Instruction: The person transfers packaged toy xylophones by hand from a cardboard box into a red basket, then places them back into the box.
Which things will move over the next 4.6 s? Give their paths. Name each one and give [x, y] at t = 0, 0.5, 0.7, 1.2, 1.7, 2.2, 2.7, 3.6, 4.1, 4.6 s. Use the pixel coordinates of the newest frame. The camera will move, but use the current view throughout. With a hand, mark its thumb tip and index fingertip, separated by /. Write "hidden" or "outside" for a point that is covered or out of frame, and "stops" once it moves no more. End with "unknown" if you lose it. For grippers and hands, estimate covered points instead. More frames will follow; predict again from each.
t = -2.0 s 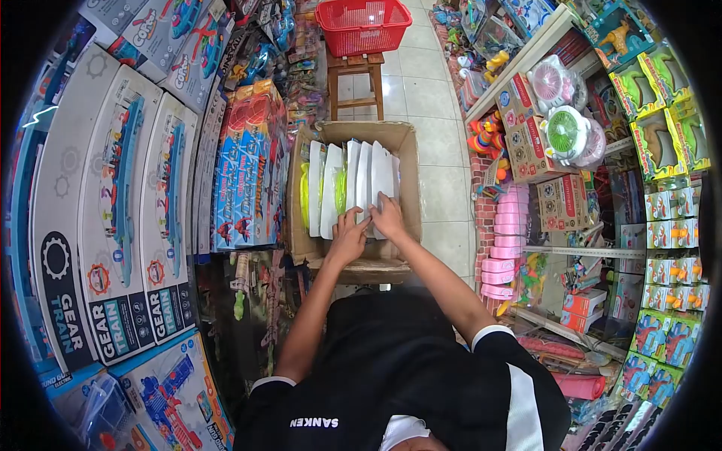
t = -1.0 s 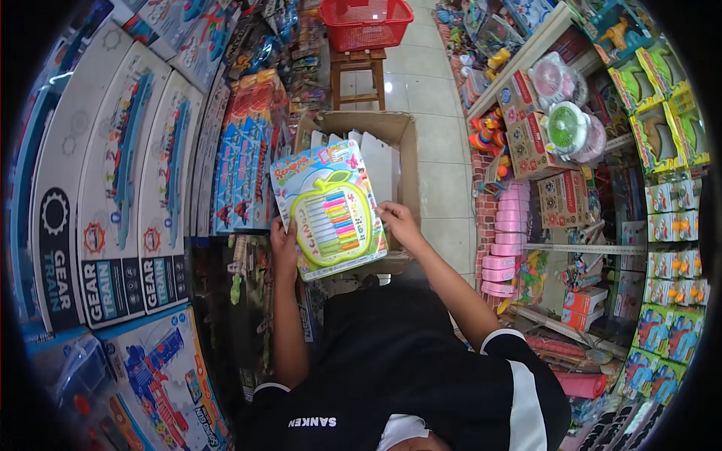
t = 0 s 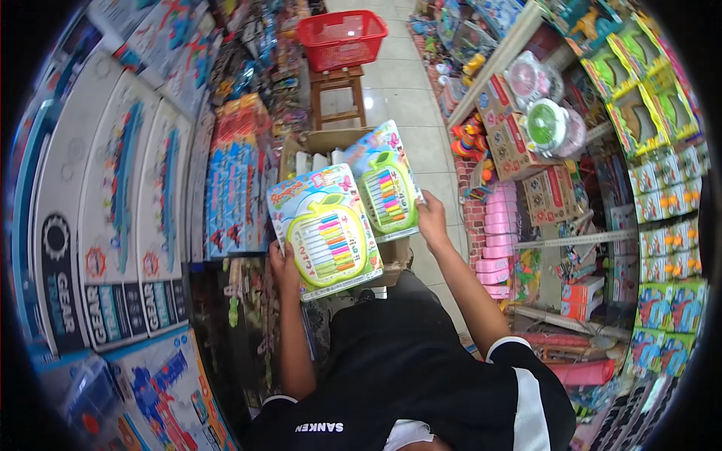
yellow-green apple abacus toy on card: [325, 232] [383, 206] [416, 202] [480, 207] [472, 165] [452, 97] [411, 58] [340, 21] [339, 37] [338, 56]
yellow-green apple abacus toy on card: [381, 184] [484, 193] [491, 202] [514, 207] [506, 170] [502, 111] [459, 65] [406, 22] [396, 20] [383, 14]
left hand: [287, 243]/[287, 240] [343, 205]/[343, 204] [390, 202]/[388, 202] [475, 204]/[468, 201] [468, 158]/[462, 160] [432, 88]/[427, 94] [393, 53]/[387, 59] [341, 22]/[332, 26] [343, 37]/[338, 41] [342, 57]/[340, 64]
right hand: [417, 200]/[413, 193] [512, 224]/[509, 213] [520, 228]/[515, 220] [538, 228]/[531, 223] [528, 182]/[524, 179] [515, 120]/[505, 121] [477, 66]/[470, 71] [423, 16]/[421, 23] [413, 12]/[411, 19] [399, 7]/[399, 13]

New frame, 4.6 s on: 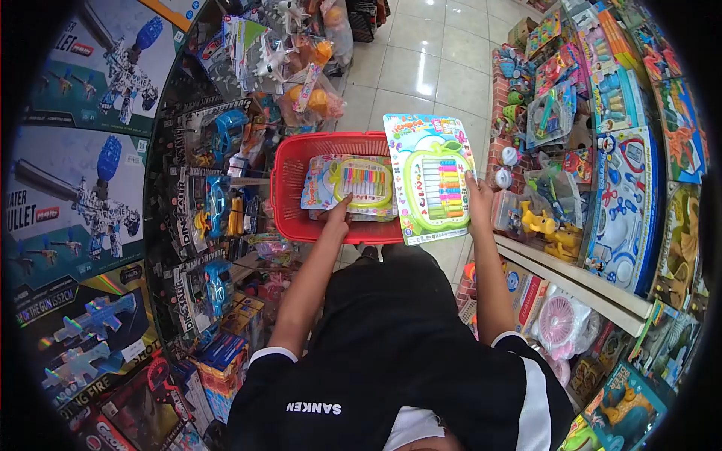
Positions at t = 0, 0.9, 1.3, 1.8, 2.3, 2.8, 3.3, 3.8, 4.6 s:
yellow-green apple abacus toy on card: [431, 179] [360, 193] [348, 190] stops
left hand: [351, 195]/[349, 197] [322, 167]/[319, 158] [318, 172]/[311, 164] [333, 217]/[333, 194] [323, 232]/[313, 221] [349, 297]/[344, 298] [368, 345]/[365, 343] [360, 388]/[362, 388] [298, 439]/[291, 439]
right hand: [469, 174]/[462, 181] [377, 163]/[385, 147] [361, 210]/[355, 179] [370, 218]/[365, 191] [403, 233]/[407, 219] [461, 307]/[463, 308] [461, 343]/[460, 344] [433, 348]/[433, 346] [303, 399]/[298, 397]

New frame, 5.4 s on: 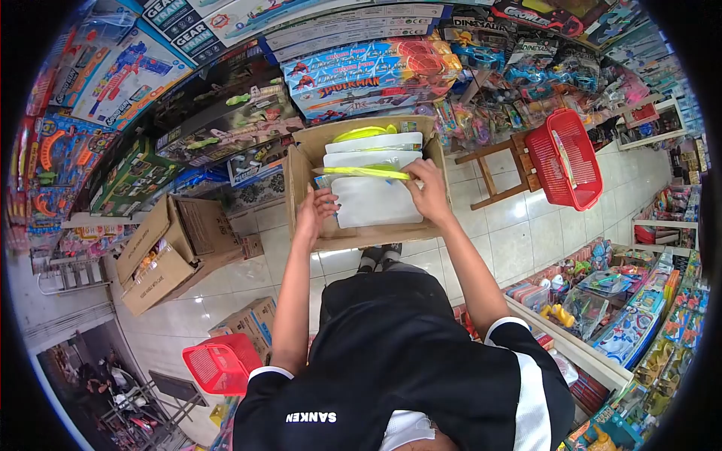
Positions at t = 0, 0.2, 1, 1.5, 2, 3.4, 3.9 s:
yellow apple abacus toy in clear bag: [363, 174] [355, 190] [321, 196] [319, 200] [317, 202] [537, 218] [562, 203]
yellow apple abacus toy in clear bag: [363, 133] [363, 133] [363, 133] [359, 136] [363, 145] [580, 277] [583, 261]
left hand: [311, 188]/[328, 191] [309, 183]/[338, 184] [311, 222]/[305, 206] [307, 228]/[301, 211] [302, 231]/[300, 213] [528, 219]/[529, 206] [560, 198]/[556, 192]
right hand: [407, 185]/[404, 178] [406, 186]/[397, 175] [377, 142]/[377, 126] [388, 138]/[387, 127] [396, 152]/[394, 144] [589, 297]/[594, 294] [595, 277]/[595, 271]

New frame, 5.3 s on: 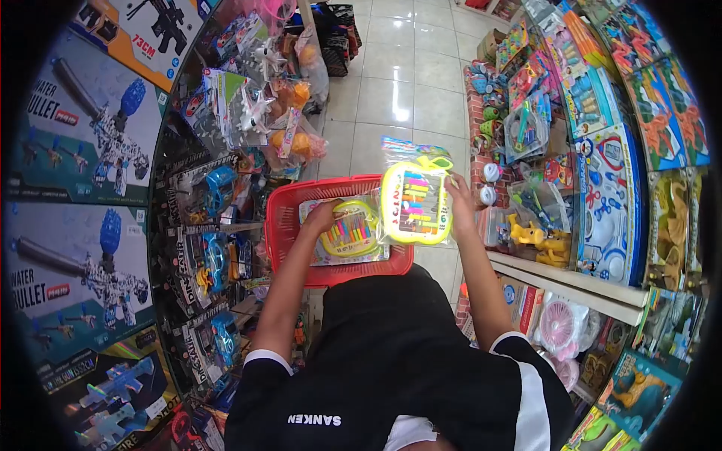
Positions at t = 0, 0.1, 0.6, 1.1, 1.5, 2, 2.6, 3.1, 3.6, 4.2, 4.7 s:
yellow apple abacus toy in clear bag: [349, 229] [346, 227] [332, 237] hidden hidden hidden hidden hidden hidden hidden hidden
yellow apple abacus toy in clear bag: [415, 197] [400, 199] [371, 221] [340, 227] [347, 226] [345, 232] stops
left hand: [341, 215]/[341, 202] [339, 210]/[340, 198] [324, 205]/[335, 206] [310, 229]/[303, 224] [327, 237]/[315, 221] [296, 253]/[289, 245] [333, 316]/[330, 318] [381, 367]/[376, 367] [397, 411]/[400, 408] [368, 436]/[370, 433] outside
right hand: [449, 179]/[446, 175] [429, 174]/[427, 169] [362, 198]/[357, 189] [358, 226]/[354, 192] [371, 234]/[372, 198] [400, 206]/[398, 197] [443, 279]/[448, 280] [471, 309]/[471, 304] [444, 325]/[446, 321] [392, 367]/[392, 363] [323, 430]/[318, 427]

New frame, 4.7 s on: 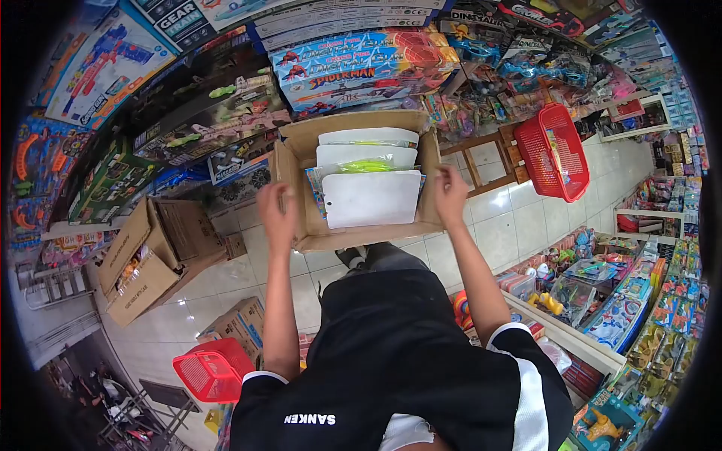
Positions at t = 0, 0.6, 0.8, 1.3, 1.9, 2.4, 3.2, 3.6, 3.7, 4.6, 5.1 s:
red apple abacus toy on card: [371, 198] [367, 210] [366, 208] [350, 187] [345, 206] [338, 209] [296, 209] [285, 235] [286, 238] [292, 249] [327, 282]
green apple abacus toy on card: [368, 138] [368, 138] [368, 138] [368, 138] [368, 138] [368, 138] [368, 138] [368, 138] [368, 138] [349, 135] [342, 231]
left hand: [290, 195]/[286, 185] [341, 201]/[340, 192] [339, 198]/[337, 192] [294, 187]/[309, 185] [301, 235]/[274, 206] [296, 213]/[273, 167] [270, 221]/[269, 216] [254, 246]/[253, 243] [255, 250]/[255, 247] [260, 266]/[260, 260] [280, 242]/[288, 234]
right hand: [440, 176]/[440, 169] [395, 196]/[392, 183] [395, 196]/[389, 188] [405, 187]/[392, 175] [402, 217]/[420, 187] [388, 195]/[400, 156] [333, 183]/[336, 184] [331, 169]/[328, 161] [326, 170]/[323, 158] [381, 138]/[385, 132] [406, 261]/[408, 256]

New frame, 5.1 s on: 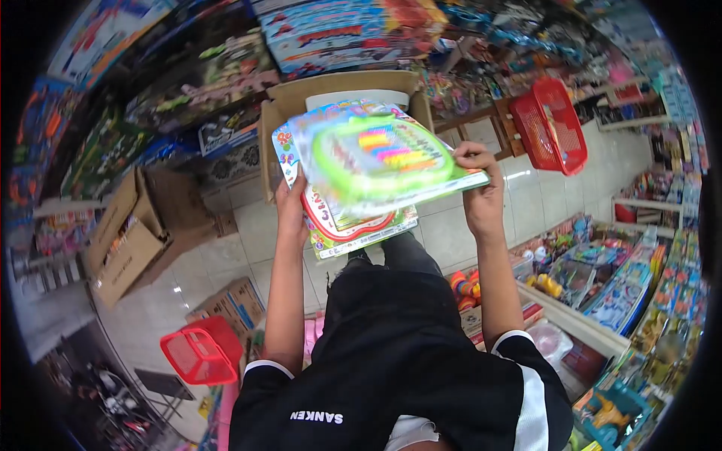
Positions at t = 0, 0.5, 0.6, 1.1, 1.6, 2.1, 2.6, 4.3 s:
red apple abacus toy on card: [350, 225] [481, 164] [505, 172] [559, 146] [570, 95] [568, 93] [542, 105] hidden
green apple abacus toy on card: [378, 158] [511, 174] [526, 186] [554, 189] [563, 135] [568, 127] [547, 137] [542, 134]
left hand: [305, 168]/[312, 164] [490, 142]/[489, 145] [517, 155]/[512, 155] [560, 160]/[554, 164] [574, 111]/[568, 110] [578, 114]/[570, 111] [550, 117]/[541, 107] [468, 176]/[460, 178]
right hand: [459, 175]/[464, 166] [552, 218]/[551, 209] [562, 216]/[561, 207] [574, 213]/[572, 210] [583, 165]/[585, 169] [586, 148]/[582, 153] [554, 156]/[563, 165] [512, 250]/[509, 248]

